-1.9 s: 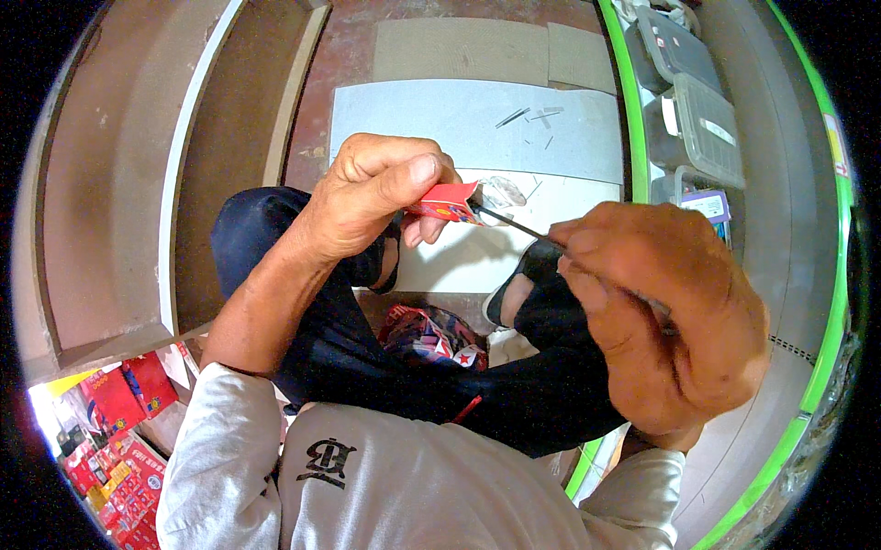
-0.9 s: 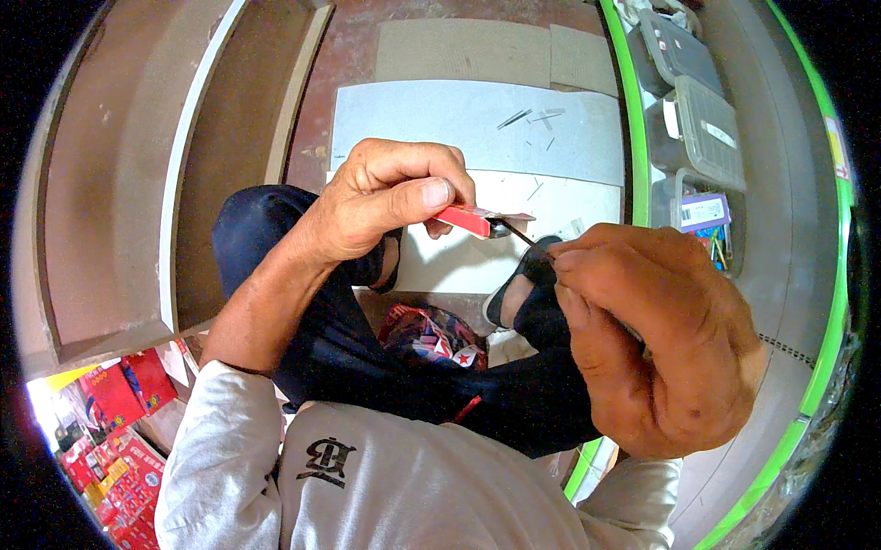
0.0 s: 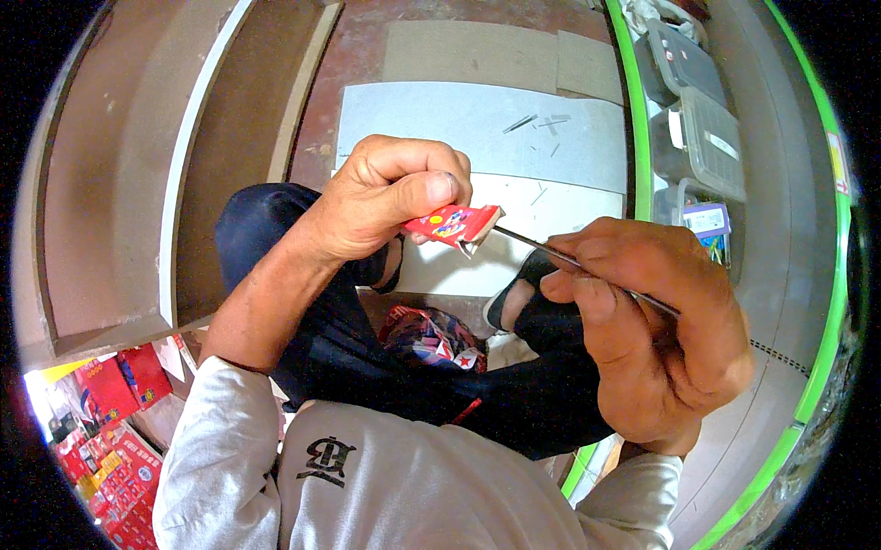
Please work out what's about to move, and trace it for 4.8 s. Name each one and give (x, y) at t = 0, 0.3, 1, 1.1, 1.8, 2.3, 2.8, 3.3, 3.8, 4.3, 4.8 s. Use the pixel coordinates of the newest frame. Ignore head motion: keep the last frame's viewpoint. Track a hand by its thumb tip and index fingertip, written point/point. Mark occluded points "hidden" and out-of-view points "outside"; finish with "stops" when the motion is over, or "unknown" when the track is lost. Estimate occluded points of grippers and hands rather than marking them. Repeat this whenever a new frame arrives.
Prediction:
small red cardboard box: (449, 224) (450, 226) (481, 204) (484, 195) (495, 190) (473, 193) (480, 194) (472, 202) (470, 211) (468, 220) (477, 233)
thin dark rod: (581, 268) (573, 274) (627, 198) (615, 186) (611, 188) (609, 203) (600, 208) (609, 218) (610, 253) (586, 270) (589, 270)
left hand: (451, 187)/(447, 217) (455, 186)/(449, 222) (471, 248)/(486, 196) (479, 247)/(484, 191) (487, 229)/(490, 190) (485, 235)/(484, 191) (489, 237)/(480, 193) (474, 248)/(474, 198) (473, 260)/(483, 207) (468, 269)/(477, 217) (472, 280)/(489, 231)
right hand: (579, 292)/(592, 254) (575, 289)/(581, 253) (640, 198)/(634, 180) (641, 185)/(631, 167) (631, 183)/(617, 166) (630, 197)/(614, 182) (625, 206)/(608, 188) (630, 235)/(629, 199) (613, 269)/(620, 224) (573, 288)/(586, 245) (571, 280)/(582, 257)

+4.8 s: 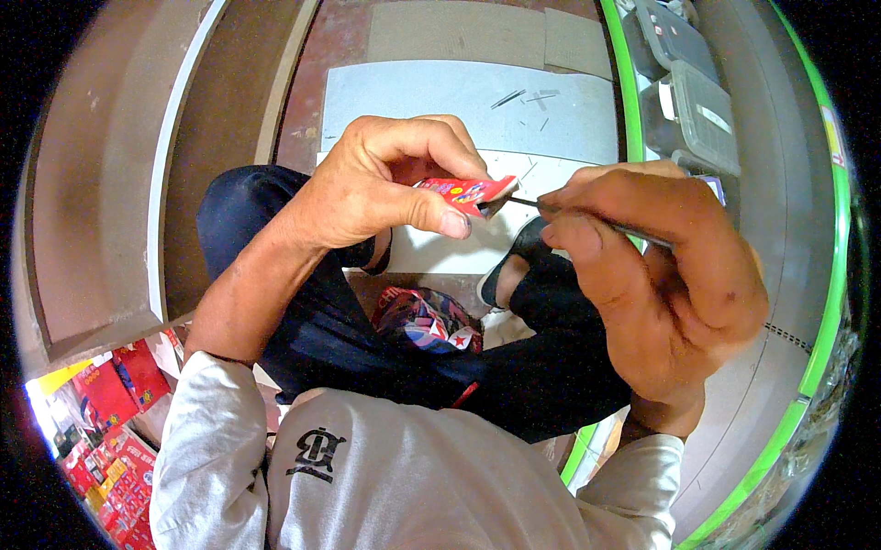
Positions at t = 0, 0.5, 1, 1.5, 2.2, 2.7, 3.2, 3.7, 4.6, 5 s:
small red cardboard box: (465, 194) (465, 206) (462, 213) (464, 214) (468, 206) (463, 191) (458, 167) (460, 175) (444, 155) (442, 156)
thin dark rod: (589, 219) (589, 221) (598, 223) (593, 230) (587, 187) (585, 151) (566, 142) (550, 148) (514, 104) (495, 112)
left hand: (462, 244)/(478, 192) (459, 259)/(485, 203) (451, 267)/(478, 211) (452, 266)/(479, 209) (464, 247)/(480, 202) (472, 188)/(482, 200) (480, 215)/(481, 158) (477, 212)/(458, 177) (481, 194)/(450, 176) (480, 192)/(446, 176)
right hand: (570, 232)/(581, 204) (576, 237)/(585, 193) (604, 227)/(606, 188) (592, 241)/(591, 199) (589, 188)/(580, 163) (604, 144)/(588, 136) (577, 144)/(569, 131) (535, 157)/(533, 135) (564, 134)/(565, 87) (544, 142)/(540, 97)

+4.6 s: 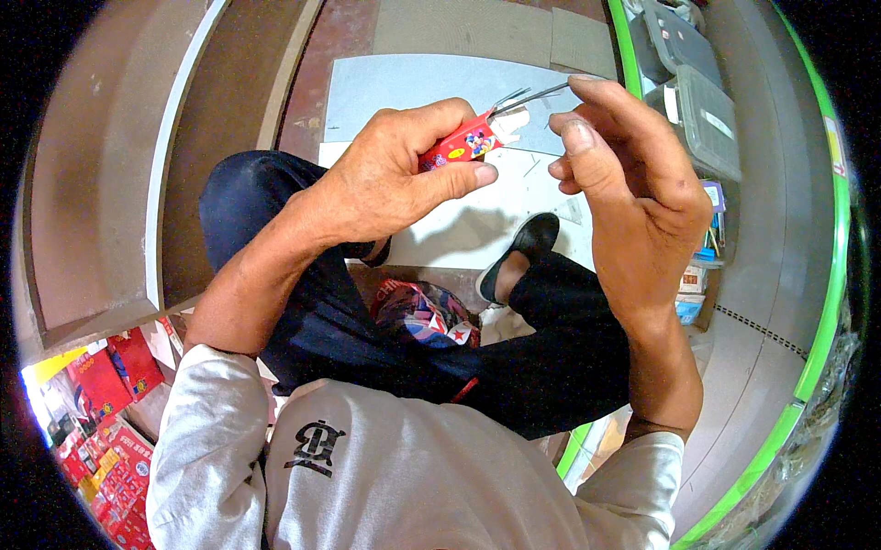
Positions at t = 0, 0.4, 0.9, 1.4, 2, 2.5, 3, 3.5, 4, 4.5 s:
small red cardboard box: (456, 146) (454, 146) (455, 142) (467, 151) (491, 143) (586, 112) (564, 129) (559, 141) (555, 148) (557, 151)
thin dark rod: (530, 98) (510, 104) (505, 103) (523, 100) (569, 122) (624, 94) hidden hidden hidden hidden
left hand: (491, 186)/(461, 167) (491, 184)/(456, 167) (488, 176)/(465, 158) (490, 198)/(497, 139) (494, 178)/(499, 139) (461, 105)/(465, 69) (457, 99)/(439, 68) (461, 90)/(423, 70) (459, 105)/(424, 81) (458, 108)/(424, 84)
right hand: (578, 130)/(580, 84) (558, 136)/(555, 93) (552, 134)/(552, 83) (490, 180)/(495, 123) (505, 159)/(520, 123) (596, 114)/(599, 102) (570, 133)/(577, 128) (556, 138)/(563, 136) (549, 148)/(558, 145) (551, 152)/(558, 146)

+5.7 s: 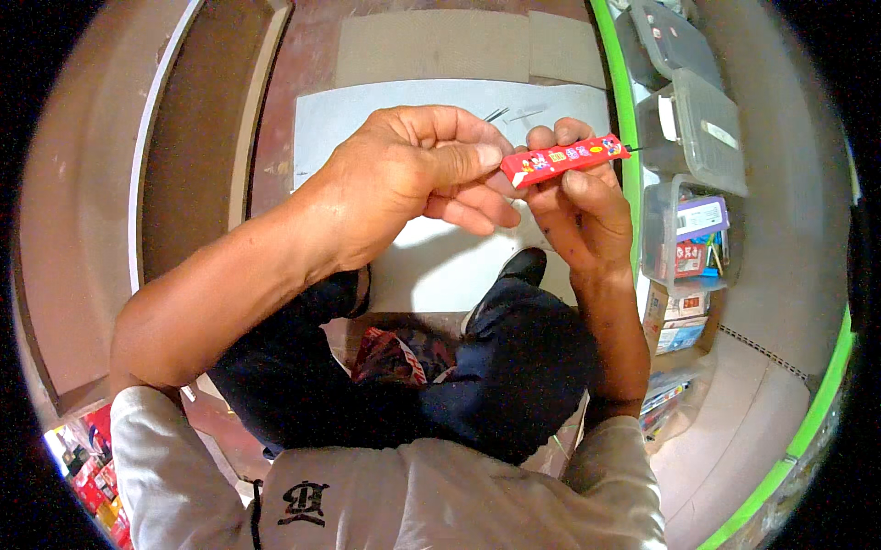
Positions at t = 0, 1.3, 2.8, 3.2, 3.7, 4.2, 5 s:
small red cardboard box: (562, 159) (548, 135) (546, 213) (540, 276) (532, 284) (531, 259) (523, 283)
left hand: (494, 144)/(504, 157) (421, 155)/(457, 126) (455, 198)/(493, 165) (465, 204)/(500, 183) (483, 227)/(525, 213) (505, 262)/(535, 217) (495, 247)/(535, 222)
right hand: (576, 179)/(558, 128) (710, 193)/(730, 105) (619, 335)/(709, 386) (606, 364)/(671, 415) (572, 379)/(597, 424) (577, 341)/(603, 369) (543, 376)/(578, 407)

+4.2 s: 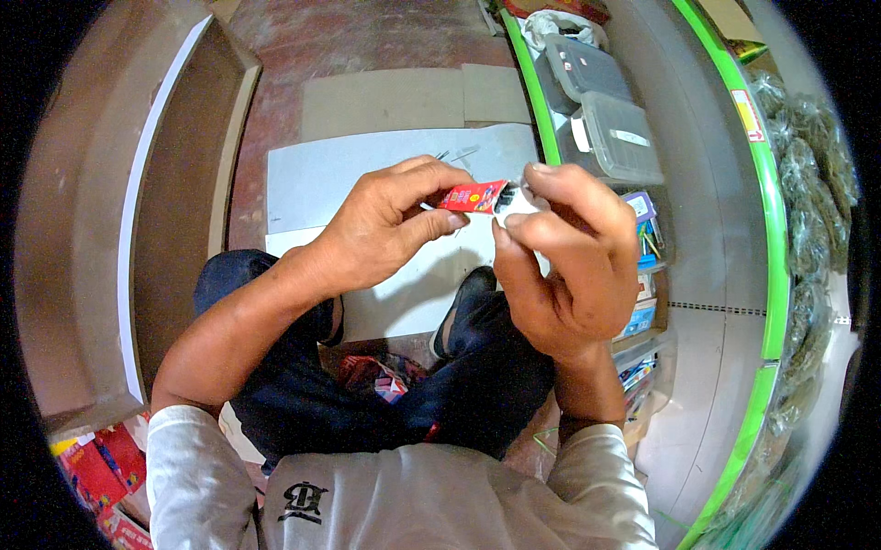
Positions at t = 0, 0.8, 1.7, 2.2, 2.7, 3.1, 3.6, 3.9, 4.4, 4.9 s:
small red cardboard box: (469, 198) (468, 214) (522, 169) (509, 191) (499, 200) (497, 199) (492, 188) (469, 176) (481, 188) (454, 163)
left hand: (457, 219)/(470, 188) (449, 216)/(471, 194) (388, 209)/(379, 176) (395, 210)/(363, 191) (399, 218)/(366, 201) (399, 218)/(366, 199) (403, 231)/(385, 210) (419, 227)/(431, 180) (479, 218)/(490, 172) (447, 196)/(447, 138)
right hand: (503, 227)/(513, 216) (490, 250)/(503, 224) (515, 170)/(521, 166) (499, 187)/(501, 189) (489, 199)/(492, 202) (488, 201)/(491, 204) (476, 188)/(478, 190) (455, 183)/(460, 165) (465, 223)/(459, 192) (431, 214)/(426, 190)

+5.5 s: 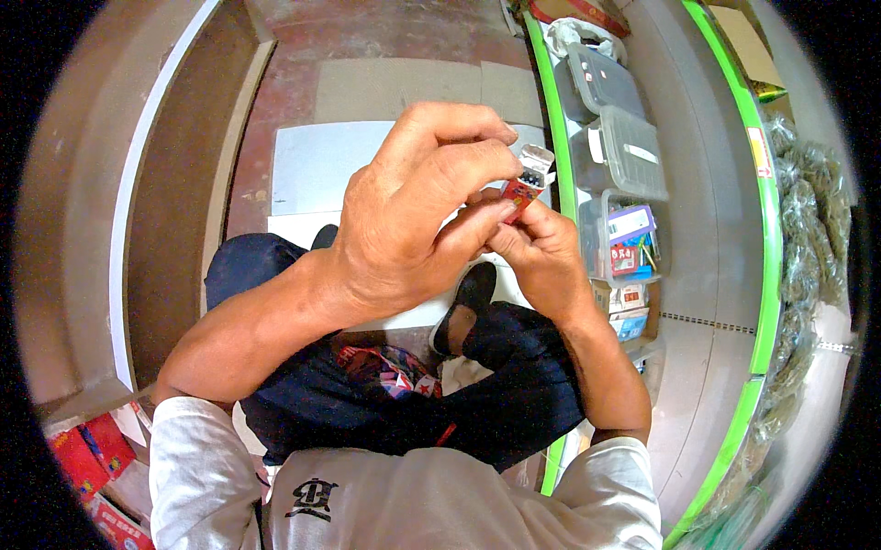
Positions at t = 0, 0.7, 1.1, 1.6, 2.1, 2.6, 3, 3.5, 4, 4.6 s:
small red cardboard box: (520, 192) (519, 201) (528, 180) (516, 176) (533, 203) (517, 157) (523, 167) (501, 166) (484, 147) (524, 170)
left hand: (493, 204)/(511, 161) (497, 204)/(521, 171) (493, 193)/(506, 154) (498, 174)/(503, 134) (499, 174)/(498, 155) (443, 121)/(451, 129) (453, 128)/(464, 136) (442, 126)/(447, 122) (440, 101)/(443, 90) (505, 188)/(508, 121)
right hand: (487, 221)/(471, 205) (498, 224)/(486, 202) (516, 210)/(509, 193) (520, 214)/(503, 198) (590, 180)/(521, 184) (619, 178)/(542, 143) (595, 191)/(546, 153) (557, 199)/(525, 161) (534, 193)/(512, 166) (546, 184)/(522, 170)

